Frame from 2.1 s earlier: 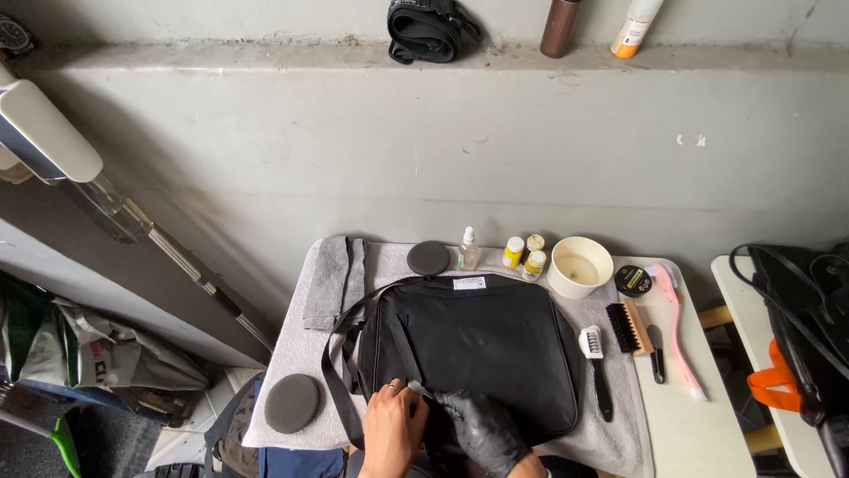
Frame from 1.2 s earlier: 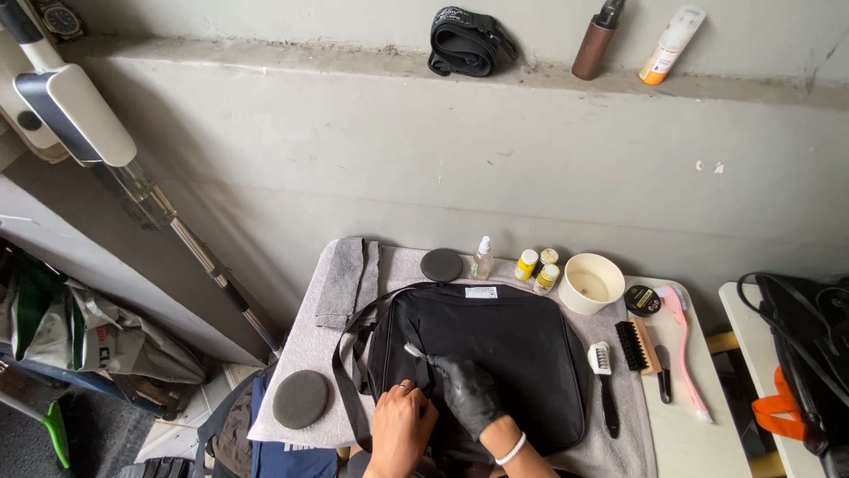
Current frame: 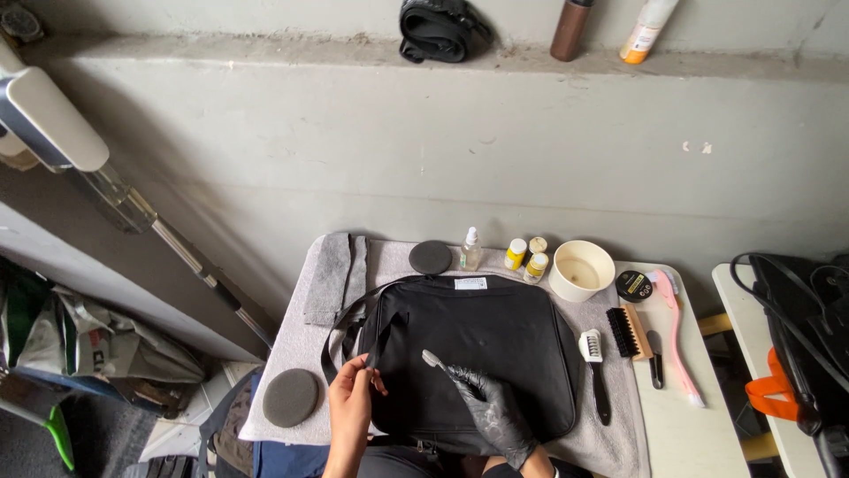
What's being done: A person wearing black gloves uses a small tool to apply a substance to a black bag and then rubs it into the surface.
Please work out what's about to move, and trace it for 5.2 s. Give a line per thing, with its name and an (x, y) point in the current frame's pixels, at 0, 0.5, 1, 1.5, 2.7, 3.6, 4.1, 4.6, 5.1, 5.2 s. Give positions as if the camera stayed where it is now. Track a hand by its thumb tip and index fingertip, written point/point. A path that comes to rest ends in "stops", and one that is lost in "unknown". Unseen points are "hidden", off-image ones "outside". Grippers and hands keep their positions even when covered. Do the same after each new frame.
small grey toothbrush: (442, 366) (385, 362) (393, 363) (392, 361) (402, 344) (400, 344) (404, 333) (402, 341) stops
black bag's handle strap: (377, 351) (375, 365) (378, 368) (375, 365) (378, 357) (374, 360) (371, 358) (372, 357) stops
left hand: (367, 369)/(375, 358) (371, 374)/(373, 351) (383, 380)/(376, 348) (384, 379)/(373, 346) (375, 375)/(369, 348) (368, 377)/(366, 350) (364, 376)/(362, 350) (364, 373)/(362, 350) (362, 369)/(360, 348) (363, 361)/(363, 346)
right hand: (451, 383)/(436, 364) (406, 374)/(394, 360) (415, 375)/(401, 361) (410, 375)/(398, 363) (416, 356)/(409, 351) (414, 356)/(411, 355) (416, 346)/(407, 336) (418, 352)/(414, 353) (424, 351)/(414, 342) (419, 354)/(415, 355)

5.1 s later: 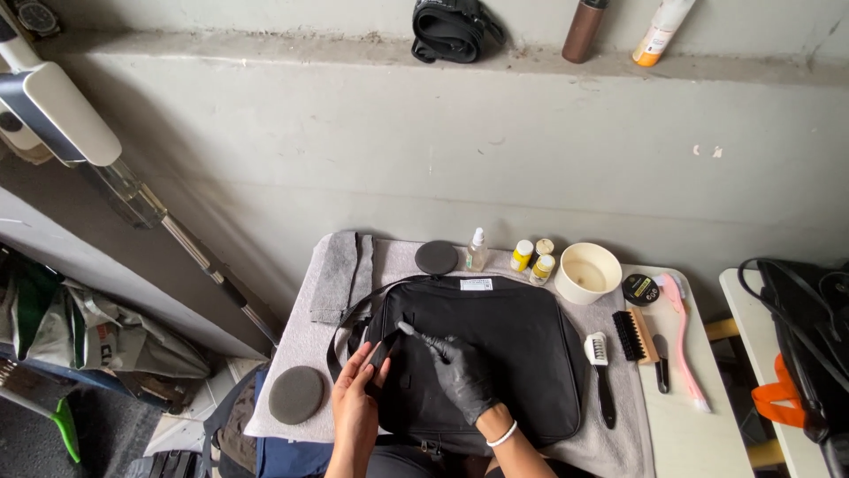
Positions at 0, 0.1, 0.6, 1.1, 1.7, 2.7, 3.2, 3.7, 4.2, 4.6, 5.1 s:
small grey toothbrush: (417, 335) (412, 340) (417, 337) (424, 331) (423, 320) (417, 338) (425, 341) (424, 352) (423, 366) (435, 361) (437, 358)
black bag's handle strap: (381, 353) (384, 351) (393, 343) (390, 342) (401, 339) (413, 358) (419, 363) (414, 361) (422, 363) (421, 364) (412, 356)
left hand: (370, 366)/(368, 345) (371, 359)/(371, 344) (385, 353)/(390, 342) (383, 354)/(381, 347) (404, 354)/(385, 330) (423, 406)/(418, 365) (425, 396)/(429, 378) (424, 393)/(423, 384) (424, 392)/(417, 387) (419, 391)/(419, 392) (411, 369)/(407, 345)
right hand: (431, 350)/(421, 340) (427, 353)/(422, 354) (431, 349)/(425, 343) (439, 344)/(429, 335) (439, 330)/(426, 318) (433, 341)/(425, 335) (444, 346)/(426, 339) (439, 354)/(431, 348) (437, 369)/(429, 363) (450, 367)/(441, 359) (454, 372)/(450, 362)

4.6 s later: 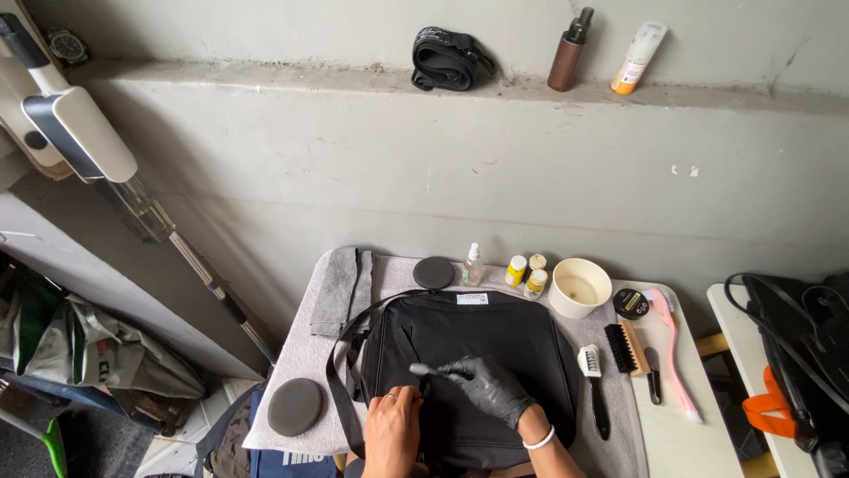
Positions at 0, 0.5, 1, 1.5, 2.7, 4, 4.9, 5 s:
small grey toothbrush: (432, 372) (435, 367) (420, 383) (423, 374) (433, 375) (419, 397) (425, 397) (434, 384)
left hand: (418, 402)/(417, 403) (409, 378)/(405, 356) (402, 388)/(401, 355) (404, 388)/(403, 357) (413, 394)/(410, 357) (411, 382)/(407, 356) stops
right hand: (448, 378)/(439, 370) (451, 381)/(448, 372) (437, 393)/(427, 384) (441, 387)/(432, 375) (449, 390)/(454, 399) (434, 408)/(425, 405) (441, 406)/(431, 399) (449, 397)/(441, 383)

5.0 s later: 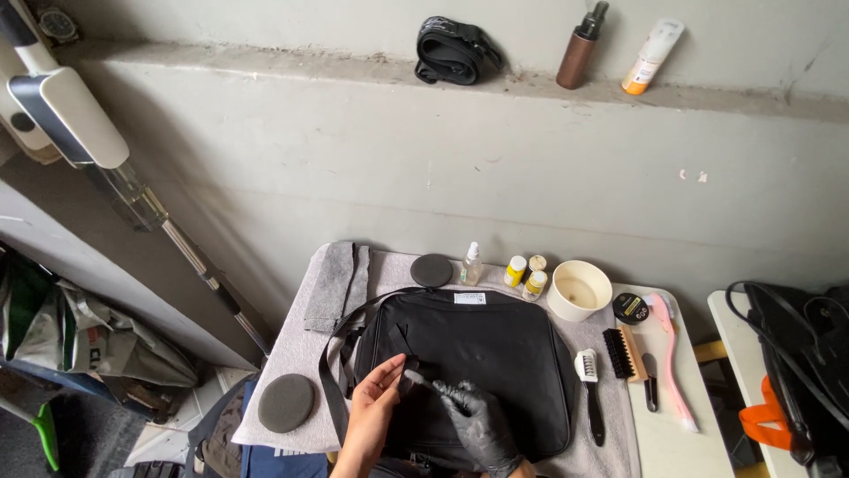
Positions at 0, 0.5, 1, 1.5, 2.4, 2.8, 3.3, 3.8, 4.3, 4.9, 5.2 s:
left hand: (405, 378)/(404, 354) (406, 385)/(409, 356) (401, 377)/(402, 353) (402, 373)/(404, 353) (402, 398)/(404, 354) (402, 398)/(405, 356) (409, 389)/(412, 358) (405, 394)/(411, 359) stops
right hand: (441, 397)/(434, 383) (438, 403)/(431, 397) (439, 389)/(432, 378) (433, 397)/(426, 383) (437, 406)/(436, 399) (437, 401)/(434, 394) (437, 406)/(436, 403) (429, 405)/(430, 402) (438, 407)/(438, 403) (439, 396)/(438, 395) (438, 409)/(439, 406)

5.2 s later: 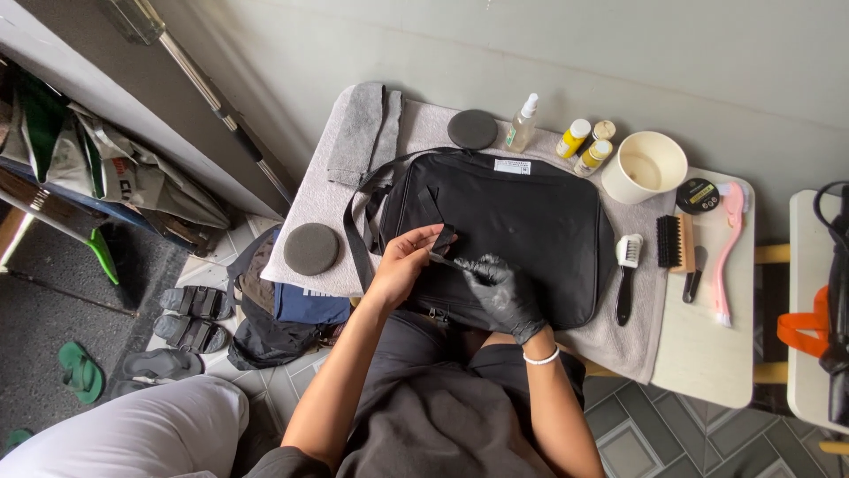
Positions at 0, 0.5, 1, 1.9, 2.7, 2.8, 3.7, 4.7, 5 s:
small grey toothbrush: (450, 263) (453, 256) (449, 264) (459, 249) (453, 240) (432, 254) (449, 240) (651, 179) (648, 161)
black bag's handle strap: (444, 238) (444, 236) (444, 238) (440, 231) (428, 231) (432, 228) (431, 222) (440, 206) (438, 205)
left hand: (433, 260)/(443, 224) (429, 263)/(443, 225) (428, 264)/(443, 224) (443, 277)/(434, 236) (416, 244)/(432, 224) (414, 245)/(430, 223) (411, 249)/(421, 214) (414, 225)/(429, 216) (419, 229)/(427, 222)
right hand: (465, 274)/(466, 271) (469, 270)/(469, 265) (468, 275)/(466, 272) (470, 264)/(469, 256) (465, 256)/(464, 253) (443, 263)/(443, 259) (461, 256)/(458, 249) (675, 196)/(662, 181) (659, 168)/(658, 169)

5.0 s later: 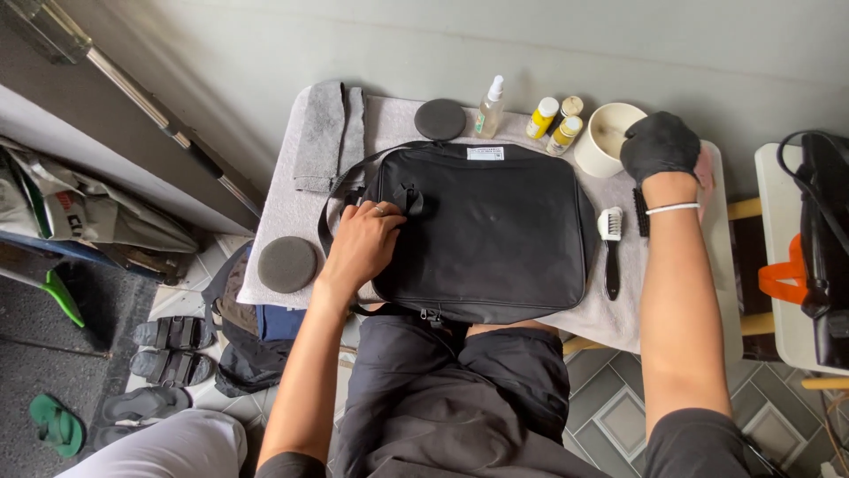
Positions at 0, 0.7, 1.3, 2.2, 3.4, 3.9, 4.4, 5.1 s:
small grey toothbrush: (616, 133) (581, 161) (417, 227) (412, 246) (408, 245) (407, 235) (409, 238) (412, 240)
left hand: (397, 229)/(404, 220) (400, 259)/(397, 215) (398, 265)/(398, 210) (391, 266)/(397, 209) (391, 270)/(396, 203) (389, 269)/(400, 196) stops
right hand: (627, 139)/(626, 139) (591, 165)/(585, 162) (433, 236)/(429, 232) (421, 247)/(413, 236) (426, 245)/(418, 234) (424, 240)/(416, 231) (426, 242)/(418, 235) (427, 244)/(422, 236)

